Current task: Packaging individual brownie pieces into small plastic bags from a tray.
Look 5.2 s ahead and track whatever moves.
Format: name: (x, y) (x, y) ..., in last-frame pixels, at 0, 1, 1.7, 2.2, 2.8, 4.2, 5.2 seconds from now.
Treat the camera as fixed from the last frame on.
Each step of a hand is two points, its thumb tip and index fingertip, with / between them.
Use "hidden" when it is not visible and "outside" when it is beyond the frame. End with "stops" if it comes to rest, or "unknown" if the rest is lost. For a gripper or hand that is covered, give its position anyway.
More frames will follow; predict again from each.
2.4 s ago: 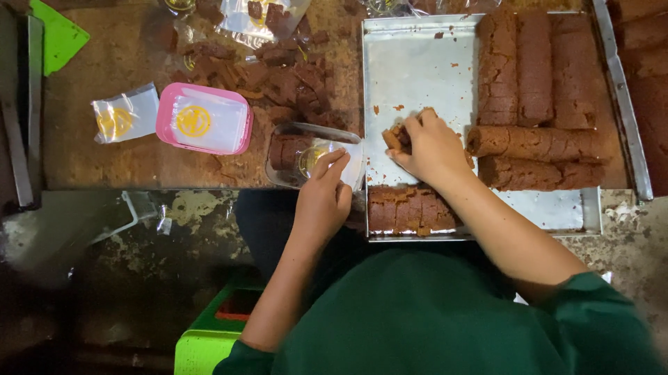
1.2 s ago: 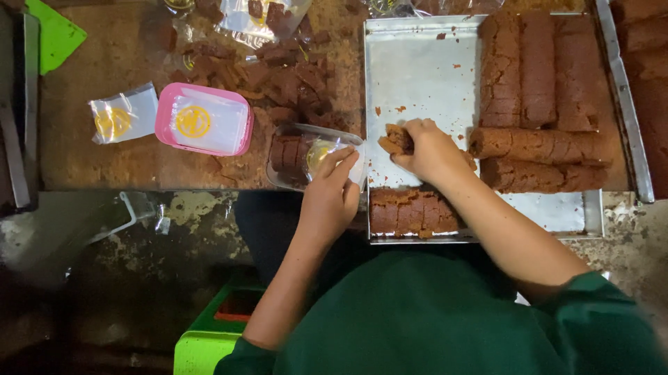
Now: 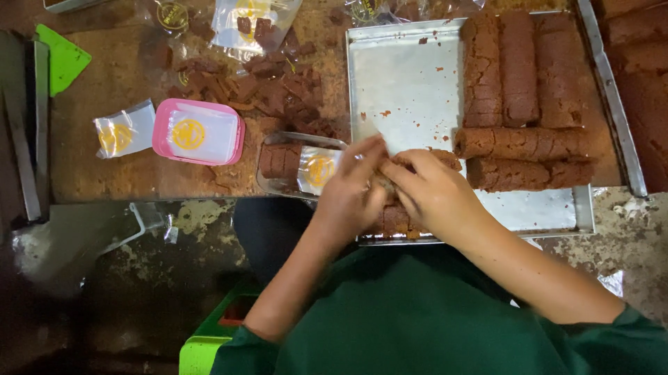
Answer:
brownie slice: (392, 177) (463, 171) hidden hidden hidden hidden hidden
clear plastic bag with yellow logo: (378, 185) (460, 174) hidden hidden hidden hidden hidden
brownie slice: hidden hidden (472, 182) (398, 195) hidden hidden hidden
clear plastic bag with yellow logo: (319, 171) (323, 165) (351, 181) (393, 193) hidden hidden hidden
brownie slice: hidden hidden hidden hidden hidden (428, 211) (406, 188)
clear plastic bag with yellow logo: hidden hidden hidden hidden hidden (320, 165) (399, 187)
left hand: (377, 182)/(384, 147) (366, 168)/(362, 165) (356, 184)/(370, 172) (381, 196)/(395, 162) (341, 180)/(337, 182) (342, 184)/(341, 170) (384, 182)/(402, 150)
right hand: (397, 179)/(385, 166) (502, 169)/(489, 193) (470, 204)/(504, 170) (405, 217)/(398, 205) (468, 192)/(476, 180) (608, 152)/(665, 138) (400, 206)/(398, 167)

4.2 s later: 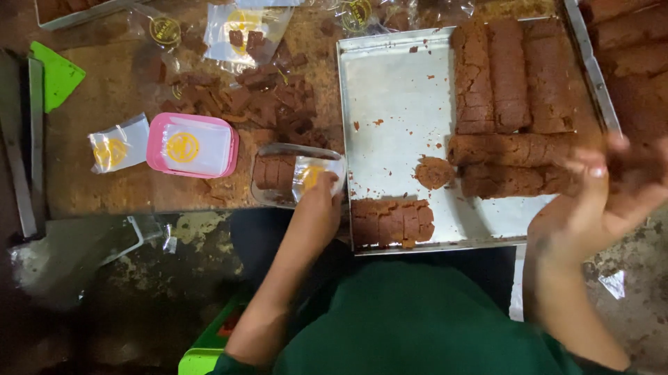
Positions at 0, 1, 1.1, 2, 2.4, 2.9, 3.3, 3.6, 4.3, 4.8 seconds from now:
brownie slice: (424, 221) (400, 199) (398, 202) hidden hidden hidden hidden hidden hidden hidden
clear plastic bag with yellow logo: (315, 176) (393, 199) (394, 201) hidden hidden hidden hidden hidden hidden hidden
brownie slice: (411, 222) hidden hidden (442, 202) (403, 194) (390, 207) (400, 203) (420, 187) (414, 205) (381, 191)
clear plastic bag with yellow logo: hidden (318, 183) (318, 183) (320, 184) (381, 201) (378, 201) (386, 182) (394, 166) (413, 204) (379, 191)
left hand: (338, 195)/(337, 181) (378, 195)/(395, 163) (381, 202)/(397, 169) (325, 190)/(321, 187) (385, 202)/(397, 175) (375, 209)/(385, 174) (385, 202)/(395, 180) (402, 200)/(414, 186) (399, 216)/(355, 139) (376, 185)/(376, 171)
right hand: (600, 162)/(656, 149) (395, 218)/(392, 179) (394, 219)/(400, 197) (458, 201)/(459, 183) (428, 191)/(415, 168) (385, 231)/(395, 212) (397, 207)/(396, 195) (416, 182)/(410, 166) (472, 207)/(449, 186) (417, 226)/(414, 210)

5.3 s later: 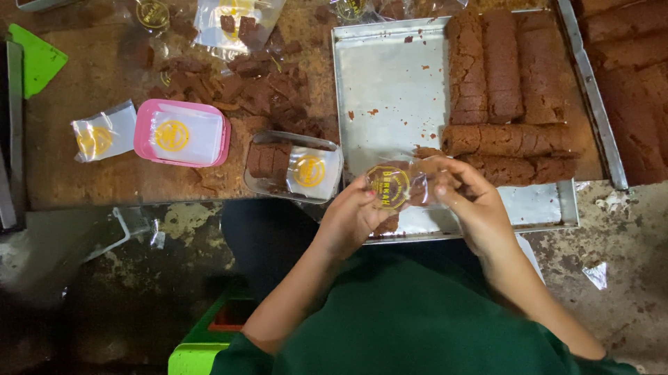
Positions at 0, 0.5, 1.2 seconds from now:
brownie slice: (395, 184) (394, 191) (386, 198)
clear plastic bag with yellow logo: (394, 184) (397, 189) (390, 198)
left hand: (382, 189)/(392, 169) (384, 194)/(380, 172) (408, 206)/(398, 193)
right hand: (436, 188)/(437, 163) (433, 195)/(434, 179) (399, 227)/(415, 189)

